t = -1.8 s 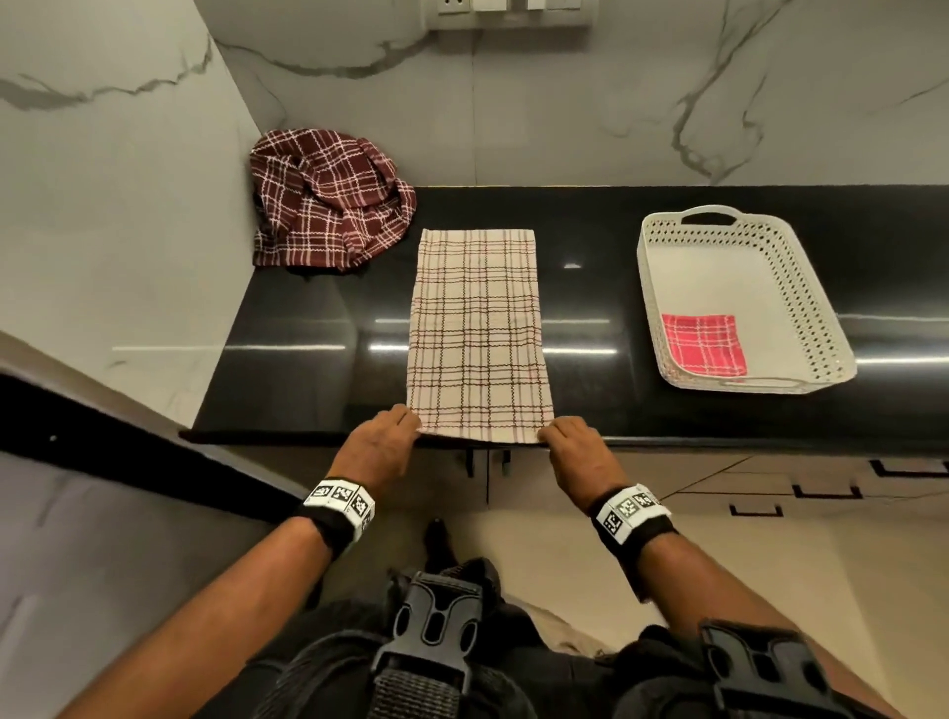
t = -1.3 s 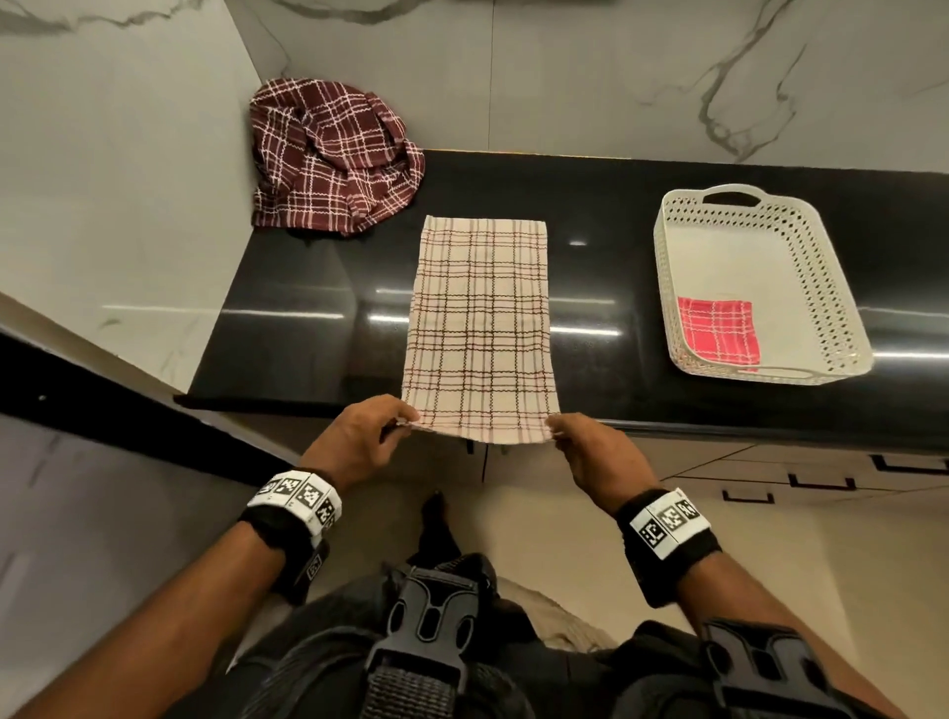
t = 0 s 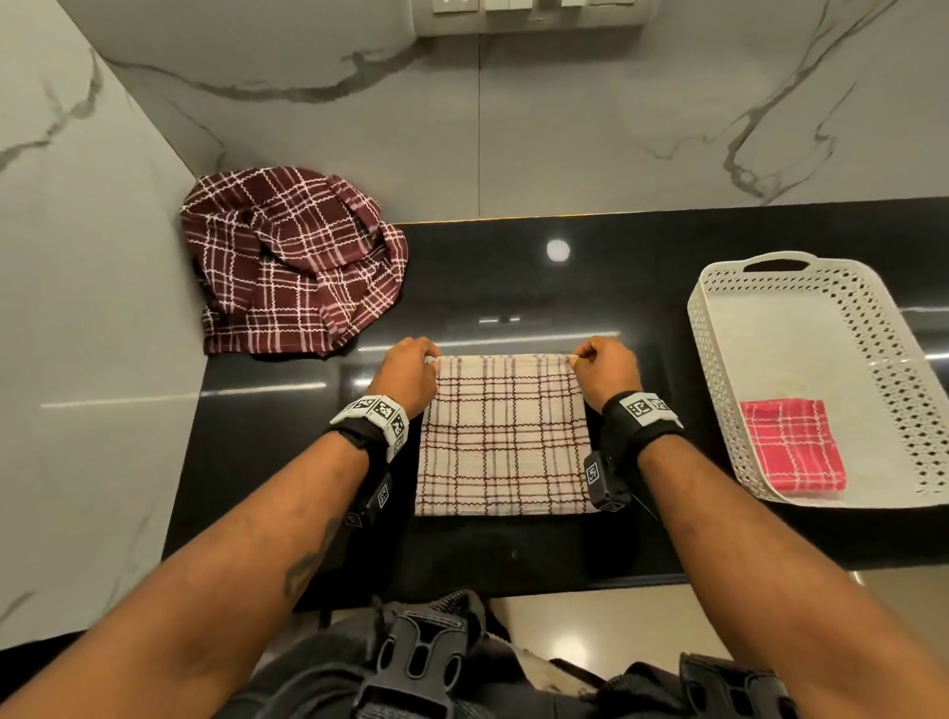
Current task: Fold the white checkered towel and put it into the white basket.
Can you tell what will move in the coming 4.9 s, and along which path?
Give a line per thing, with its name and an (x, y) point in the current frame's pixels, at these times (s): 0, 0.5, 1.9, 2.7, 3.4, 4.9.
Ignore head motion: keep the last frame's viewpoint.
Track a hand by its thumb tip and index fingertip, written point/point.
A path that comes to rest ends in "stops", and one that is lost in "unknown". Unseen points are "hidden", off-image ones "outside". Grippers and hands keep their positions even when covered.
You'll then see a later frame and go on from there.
white checkered towel: (504, 434) (502, 436) (504, 439) (525, 558) (515, 525) (506, 507)
left hand: (432, 361)/(437, 357) (469, 373)/(472, 347) (475, 496)/(464, 441) (441, 633)/(450, 612) (437, 505)/(419, 512) (476, 559)/(490, 508)
right hand: (576, 357)/(576, 363) (541, 367)/(541, 344) (537, 498)/(548, 441) (622, 608)/(599, 585) (604, 522)/(605, 516) (547, 573)/(550, 536)

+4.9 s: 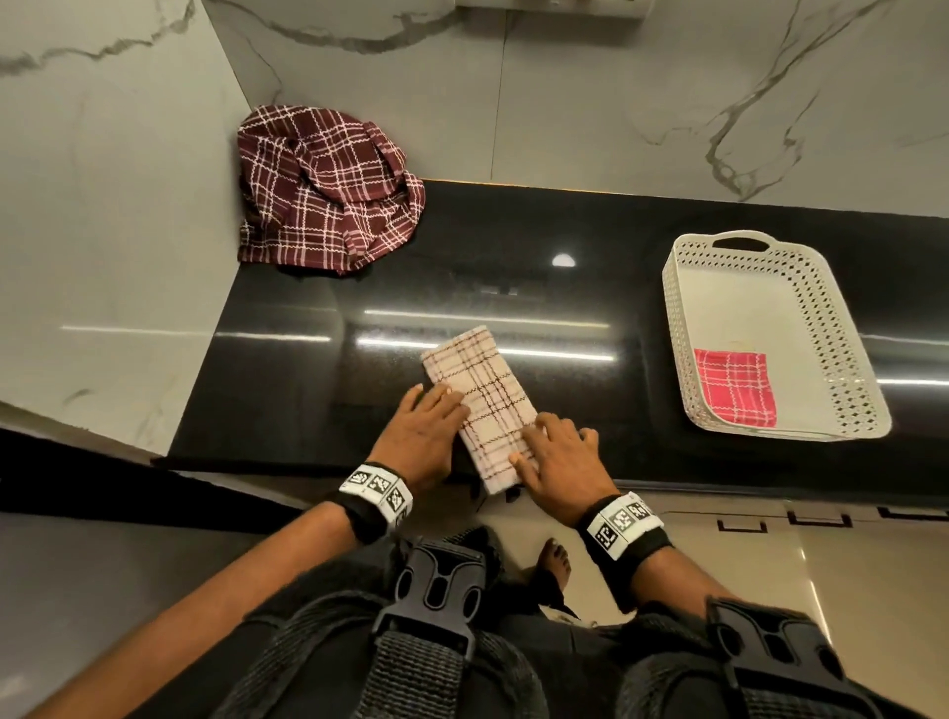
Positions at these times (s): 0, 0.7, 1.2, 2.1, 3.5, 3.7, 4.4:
white checkered towel: (485, 403) (483, 426) (483, 400) (488, 397) (768, 356) (752, 370) (737, 380)
left hand: (454, 444)/(471, 406) (443, 487)/(467, 446) (456, 389)/(446, 391) (481, 411)/(485, 367) (758, 326)/(747, 318) (734, 342)/(724, 327) (703, 294)/(697, 281)
right hand: (513, 455)/(520, 434) (511, 497)/(498, 450) (512, 398)/(521, 410) (488, 414)/(501, 370) (809, 378)/(799, 369) (789, 393)/(789, 384) (770, 335)/(774, 322)

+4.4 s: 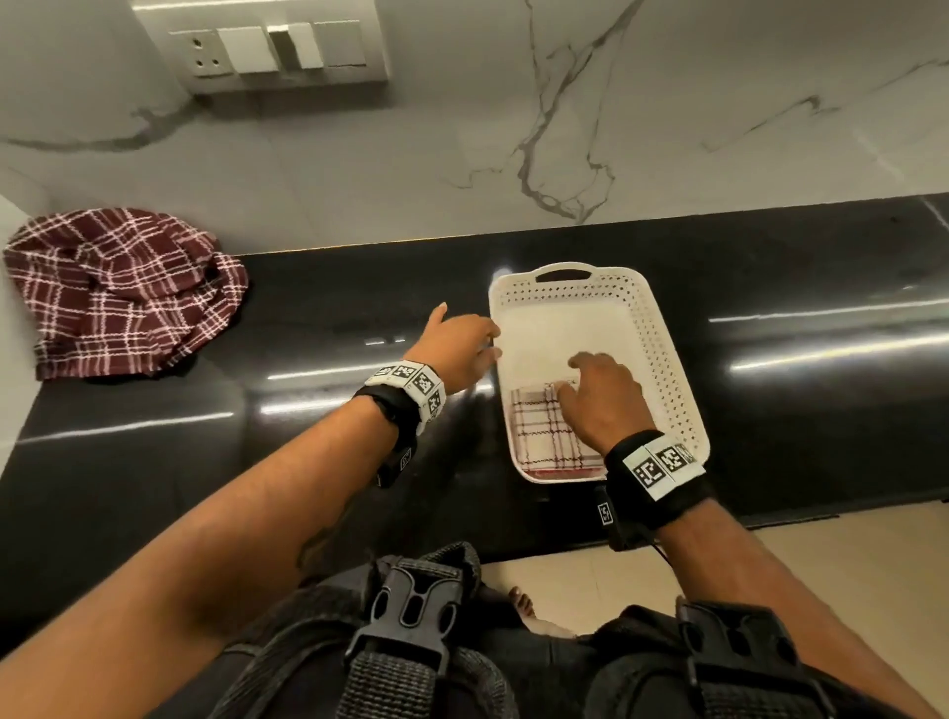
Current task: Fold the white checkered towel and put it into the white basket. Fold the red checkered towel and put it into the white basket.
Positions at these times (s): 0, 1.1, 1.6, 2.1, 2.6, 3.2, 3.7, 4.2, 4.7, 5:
dark red checkered towel: (128, 279) (128, 279) (132, 275) (173, 367) (146, 374) (242, 447) (270, 492) (257, 510) (302, 484) (262, 402)
left hand: (498, 347)/(498, 331) (143, 321)/(143, 283) (107, 289)/(77, 251) (189, 464)/(210, 430) (204, 423)/(188, 371) (240, 406)/(265, 424) (279, 479)/(286, 472) (251, 499)/(260, 485) (126, 386)/(125, 384) (48, 265)/(48, 259)
right hand: (561, 383)/(572, 365) (236, 456)/(231, 416) (237, 456)/(230, 414) (239, 433)/(248, 372) (217, 410)/(223, 392) (310, 422)/(308, 434) (345, 461)/(347, 446) (282, 529)/(283, 523) (366, 426)/(380, 431) (379, 274)/(384, 276)

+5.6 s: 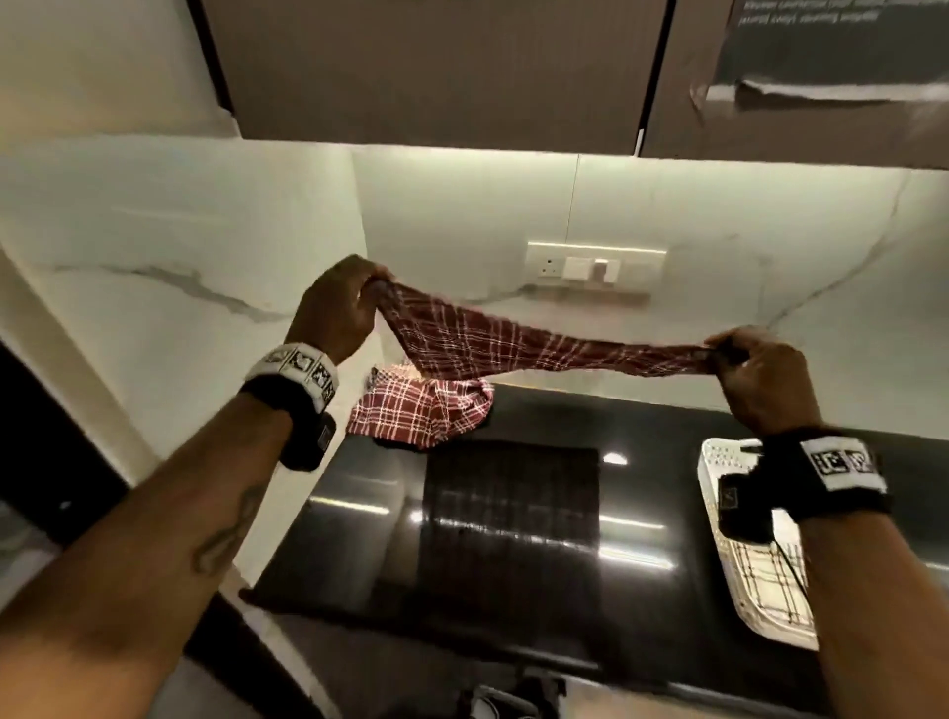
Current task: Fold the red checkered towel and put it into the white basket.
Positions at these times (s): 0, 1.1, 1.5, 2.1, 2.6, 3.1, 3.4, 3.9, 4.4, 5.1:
dark red checkered towel: (512, 348) (504, 593) (503, 555) stops
left hand: (381, 282)/(387, 279) (330, 605)/(333, 610) (396, 477)/(398, 479) (404, 485)/(395, 483) (487, 530)/(489, 493) (433, 519)/(416, 480) (483, 562)/(485, 519) (445, 549)/(433, 508) (408, 594)/(394, 549) (405, 566)/(402, 547)
right hand: (705, 357)/(702, 345) (674, 618)/(671, 615) (630, 507)/(632, 508) (626, 508)/(630, 509) (484, 532)/(502, 496) (564, 528)/(602, 504) (494, 557)/(510, 519) (529, 555)/(554, 522) (605, 613)/(627, 574) (602, 597)/(623, 576)

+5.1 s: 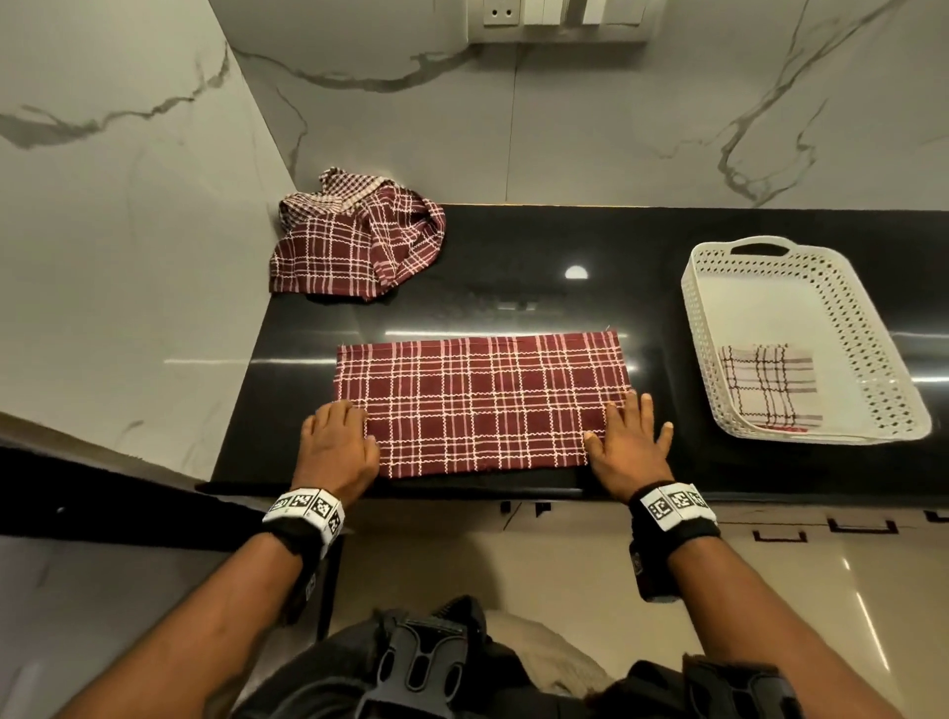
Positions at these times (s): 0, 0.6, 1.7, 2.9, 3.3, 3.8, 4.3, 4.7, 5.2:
dark red checkered towel: (482, 403) (512, 373) (529, 379) (519, 380) (516, 386) stops
left hand: (375, 438)/(368, 418) (438, 455)/(441, 438) (459, 499)/(462, 492) (466, 319)/(470, 309) (463, 315)/(464, 305) (520, 363)/(523, 333) (518, 402)/(519, 361) (494, 411)/(498, 369) (476, 481)/(459, 415)
right hand: (587, 432)/(606, 407) (514, 332)/(544, 315) (593, 524)/(577, 504) (591, 328)/(584, 319) (585, 324)/(577, 324) (513, 361)/(520, 327) (516, 399)/(527, 362) (534, 410)/(548, 368) (529, 490)/(570, 427)

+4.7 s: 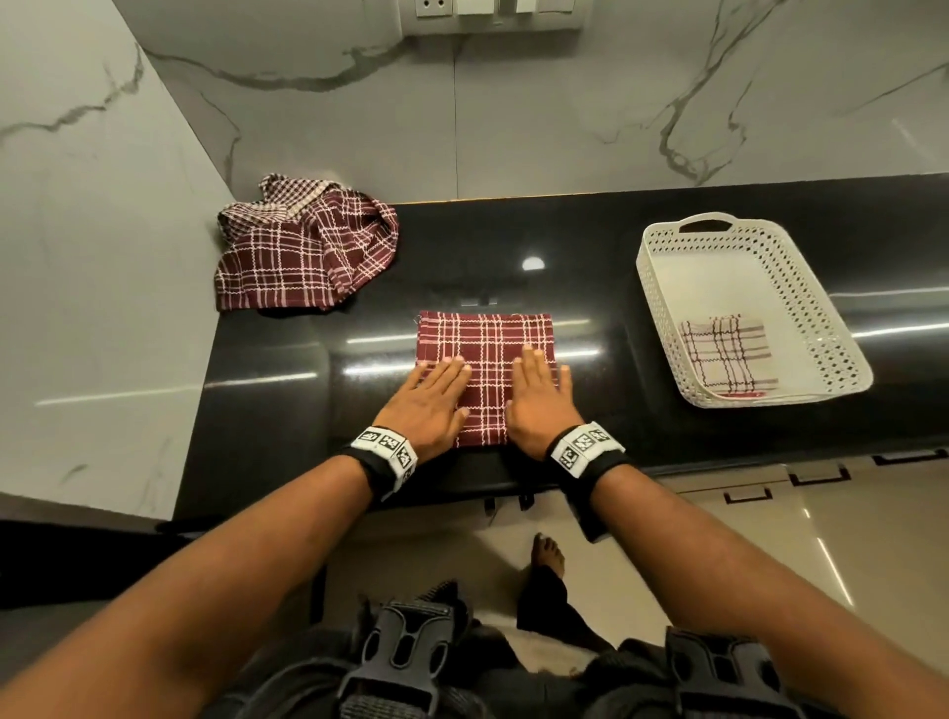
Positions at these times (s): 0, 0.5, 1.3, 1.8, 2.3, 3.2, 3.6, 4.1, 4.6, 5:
dark red checkered towel: (486, 377) (486, 377) (477, 447) (483, 419) (477, 418) (490, 416) (469, 410) (459, 417) (461, 419) (459, 407)
left hand: (468, 409)/(468, 366) (458, 482)/(433, 417) (391, 510)/(415, 475) (419, 396)/(405, 407) (411, 395)/(399, 402) (449, 430)/(432, 383) (462, 431)/(458, 421) (433, 512)/(446, 433) (436, 444)/(429, 435) (429, 400)/(419, 404)
right hand: (508, 404)/(517, 360) (512, 484)/(545, 417) (545, 533)/(528, 481) (550, 407)/(547, 427) (543, 393)/(551, 407) (514, 419)/(553, 371) (507, 448)/(513, 430) (503, 503)/(478, 428) (496, 457)/(487, 438) (484, 395)/(495, 402)

